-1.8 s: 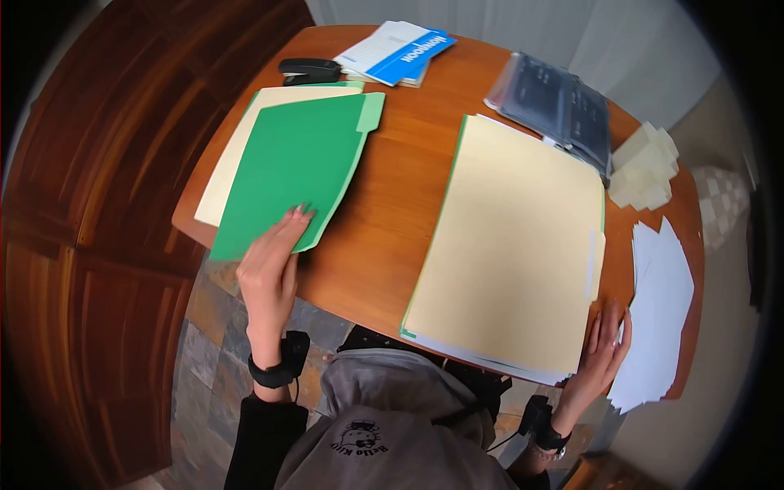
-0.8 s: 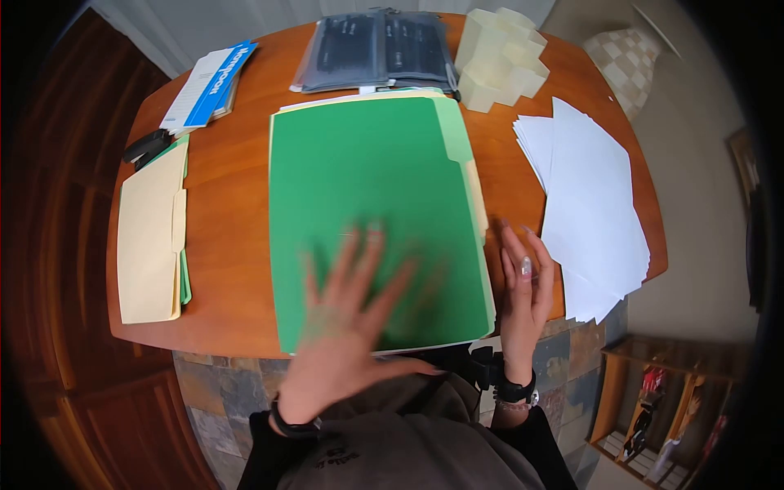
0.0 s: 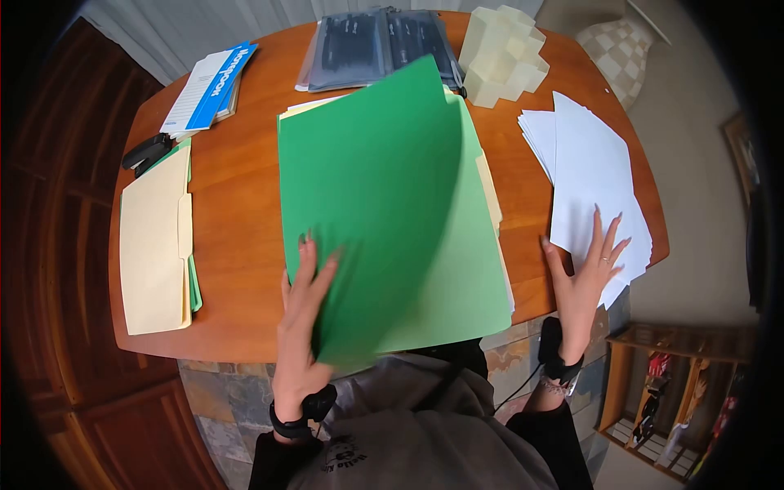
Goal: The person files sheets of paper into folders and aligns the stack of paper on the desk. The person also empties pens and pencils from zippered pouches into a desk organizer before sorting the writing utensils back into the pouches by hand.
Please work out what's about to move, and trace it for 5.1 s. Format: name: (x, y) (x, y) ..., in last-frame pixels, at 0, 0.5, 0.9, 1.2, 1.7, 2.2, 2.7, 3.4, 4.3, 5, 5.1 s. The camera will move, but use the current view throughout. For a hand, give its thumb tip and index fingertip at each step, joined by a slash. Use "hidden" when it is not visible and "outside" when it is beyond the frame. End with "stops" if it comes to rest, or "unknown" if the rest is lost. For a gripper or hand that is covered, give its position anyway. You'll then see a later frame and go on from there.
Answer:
green file folder: (386, 220) (282, 227) (277, 232) (265, 234) (243, 220) hidden hidden hidden hidden hidden hidden
white paper sheet: (592, 184) (595, 180) (422, 192) (385, 217) (384, 218) (384, 218) (384, 218) hidden hidden hidden hidden
white paper sheet: hidden hidden (587, 197) (587, 197) (587, 197) (592, 191) (414, 186) (361, 209) (361, 209) hidden hidden
white paper sheet: hidden hidden hidden hidden hidden hidden (548, 187) (548, 187) (508, 183) (382, 210) (386, 215)
left hand: (344, 334)/(328, 272) (235, 354)/(251, 316) (290, 345)/(299, 319) (303, 343)/(311, 333) (105, 364)/(96, 298) unknown
right hand: (556, 242)/(595, 216) (573, 244)/(584, 221) (403, 331)/(366, 298) (366, 350)/(333, 317) (522, 278)/(549, 239) (582, 284)/(592, 261) (393, 310)/(360, 271) (387, 321)/(376, 273) (511, 279)/(506, 255) (318, 351)/(301, 296) (360, 333)/(365, 264)

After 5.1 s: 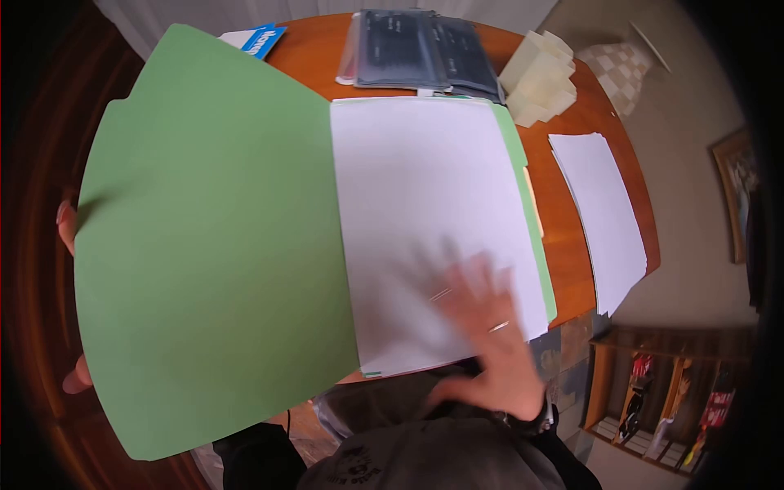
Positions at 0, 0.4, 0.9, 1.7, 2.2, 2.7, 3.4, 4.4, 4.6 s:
manila file folder: hidden hidden hidden hidden hidden (162, 247) (151, 262) (397, 256) (467, 236)
white paper sheet: (603, 218) (604, 209) (584, 203) (411, 223) (444, 224) hidden hidden hidden hidden
white paper sheet: hidden hidden hidden (604, 215) (604, 215) (604, 215) (604, 215) (588, 207) (584, 212)
right hand: (441, 358)/(452, 288) (595, 275)/(619, 262) (601, 288)/(601, 269) (382, 361)/(368, 327) (396, 377)/(394, 310) (551, 277)/(544, 245) (590, 279)/(609, 258) (597, 305)/(598, 283) (593, 311)/(596, 282)

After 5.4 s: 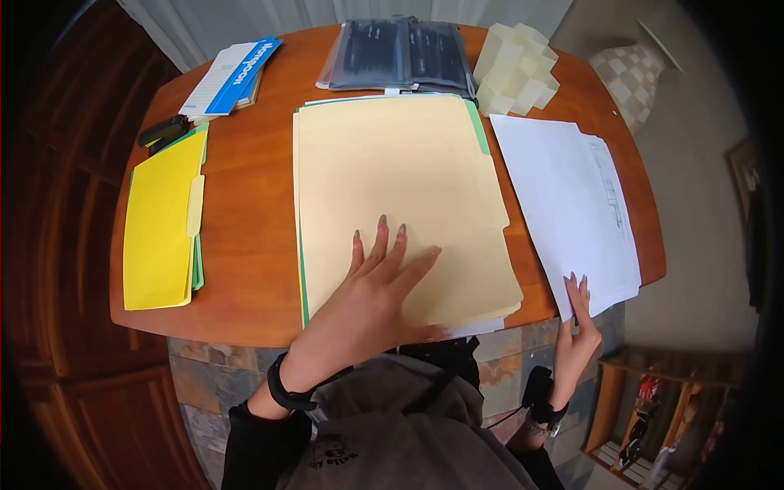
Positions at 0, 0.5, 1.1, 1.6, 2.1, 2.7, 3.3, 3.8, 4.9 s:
manila file folder: (402, 214) (276, 219) (217, 226) (225, 212) hidden hidden hidden hidden hidden
white paper sheet: (557, 208) (498, 226) (385, 213) (394, 217) (394, 217) (394, 217) (394, 217) hidden hidden
paper sheet with technical drawings: (612, 202) (612, 202) (612, 202) (612, 202) (612, 202) (583, 212) (572, 216) (400, 214) (395, 220)
white paper sheet: hidden hidden hidden hidden hidden hidden hidden (517, 212) (575, 215)
left hand: (430, 328)/(437, 251) (214, 367)/(222, 311) (232, 332)/(273, 296) (66, 360)/(76, 232) unknown
right hand: (572, 306)/(573, 282) (465, 317)/(439, 271) (355, 333)/(316, 297) (347, 474)/(296, 466) outside (558, 284)/(585, 257) (577, 302)/(583, 284) (367, 322)/(336, 300) (559, 304)/(573, 276)

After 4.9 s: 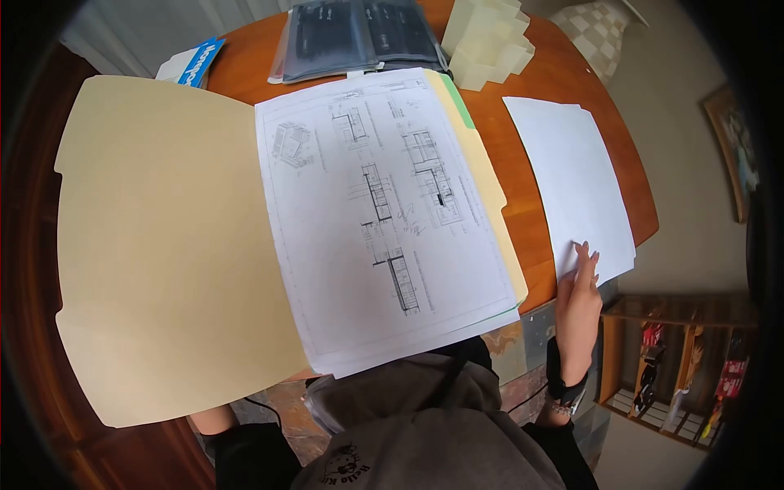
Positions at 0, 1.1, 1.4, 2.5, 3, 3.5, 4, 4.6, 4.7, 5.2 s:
manila file folder: hidden hidden hidden hidden hidden hidden (382, 196) (378, 214) stops
yellow file folder: (128, 273) (128, 273) (128, 273) (128, 273) (128, 273) (128, 273) (128, 273) (128, 273) (129, 262) (129, 250)
white paper sheet: (572, 184) (434, 198) (370, 210) (368, 219) (368, 219) hidden hidden hidden hidden hidden
white paper sheet: hidden (547, 200) (547, 200) (575, 196) (485, 204) (282, 232) hidden hidden hidden hidden
white paper sheet: hidden hidden hidden hidden (581, 200) (581, 200) (581, 200) (581, 200) (583, 199) (609, 194)
right hand: (567, 279)/(578, 248) (410, 324)/(375, 295) (341, 350)/(303, 323) (566, 310)/(580, 268) (473, 315)/(454, 285) (331, 357)/(298, 338) (335, 359)/(326, 333) (569, 309)/(591, 263) (589, 296)/(600, 265) (592, 266)/(602, 244)

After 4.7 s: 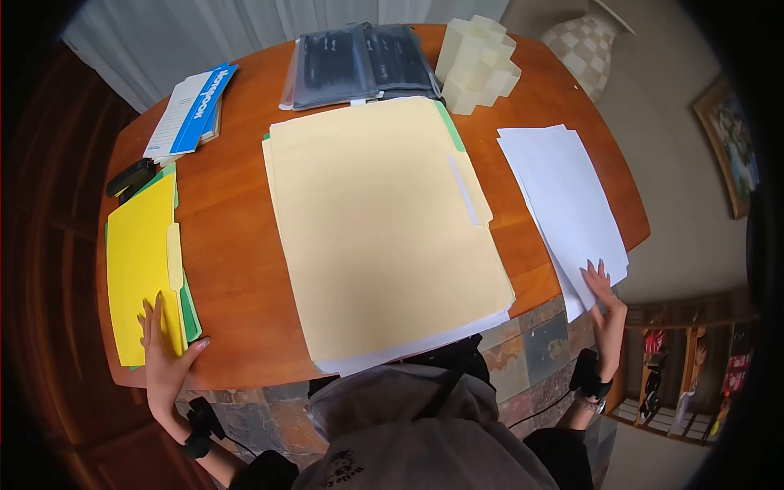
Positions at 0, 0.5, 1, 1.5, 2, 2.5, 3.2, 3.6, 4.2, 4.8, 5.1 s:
yellow file folder: (143, 269) (147, 257) (173, 274) (116, 299) (364, 234) (375, 231) (352, 230) (220, 260) (381, 237) stops
green file folder: (190, 312) (190, 312) (190, 312) (190, 312) (190, 312) (190, 312) (190, 312) (190, 312) (190, 312) (177, 302) (223, 243)
white paper sheet: (567, 208) (591, 202) (587, 204) (589, 203) (590, 198) (589, 201) (511, 183) (377, 225) (473, 216) stops
white paper sheet: hidden (538, 189) (538, 189) (538, 189) (538, 189) (538, 189) (538, 189) (538, 189) (538, 189) (589, 202) (572, 197)
left hand: (198, 344)/(162, 300) (147, 340)/(139, 321) (239, 342)/(204, 301) (149, 379)/(130, 356) (448, 308)/(454, 273) (418, 348)/(397, 268) (303, 339)/(288, 311) (205, 377)/(198, 332) (348, 349)/(352, 305) (232, 393)/(202, 355) (263, 373)/(253, 335)
right hand: (580, 299)/(589, 270) (581, 271)/(590, 250) (561, 265)/(574, 233) (561, 263)/(573, 232) (563, 262)/(574, 232) (579, 253)/(582, 241) (500, 279)/(489, 254) (358, 362)/(331, 336) (548, 328)/(583, 255) (599, 270)/(598, 266) (570, 264)/(574, 252)

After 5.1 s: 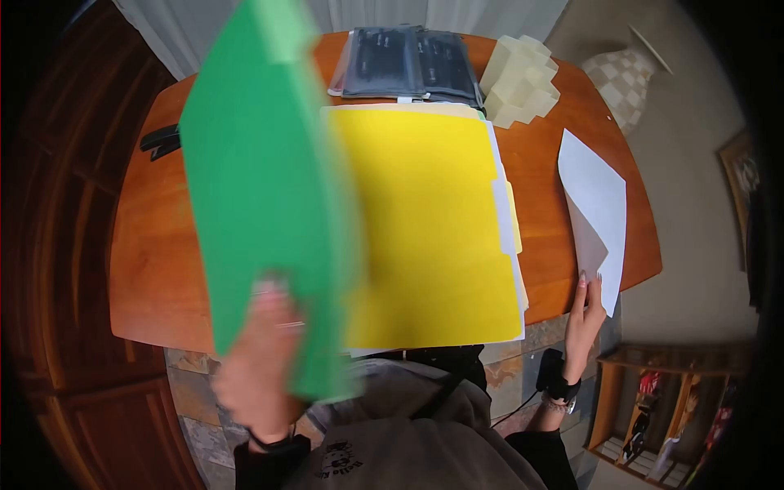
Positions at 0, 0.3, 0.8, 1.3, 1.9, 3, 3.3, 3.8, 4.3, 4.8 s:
green file folder: (270, 202) (408, 230) (414, 223) (322, 229) (367, 184) (390, 206) (348, 72) (374, 134) (190, 235) (159, 243)
stack of file folders: hidden hidden hidden hidden hidden (390, 205) (350, 61) (360, 99) (191, 233) (165, 242)
white paper sheet: (594, 214) (592, 217) (593, 216) (496, 208) (470, 267) hidden hidden hidden hidden hidden
left hand: (286, 333)/(284, 294) (464, 340)/(479, 301) (447, 346)/(444, 270) (225, 379)/(210, 311) (330, 391)/(348, 298) (334, 205)/(335, 194) (252, 174)/(236, 145) (270, 193)/(226, 140) (142, 253)/(136, 254) (113, 222)/(91, 205)
right hand: (583, 283)/(588, 272) (579, 283)/(580, 260) (579, 281)/(579, 258) (494, 328)/(476, 292) (412, 354)/(384, 327) (524, 191)/(510, 174) (509, 71)/(494, 65) (457, 126)/(467, 104) (285, 168)/(292, 127) (384, 103)/(392, 51)

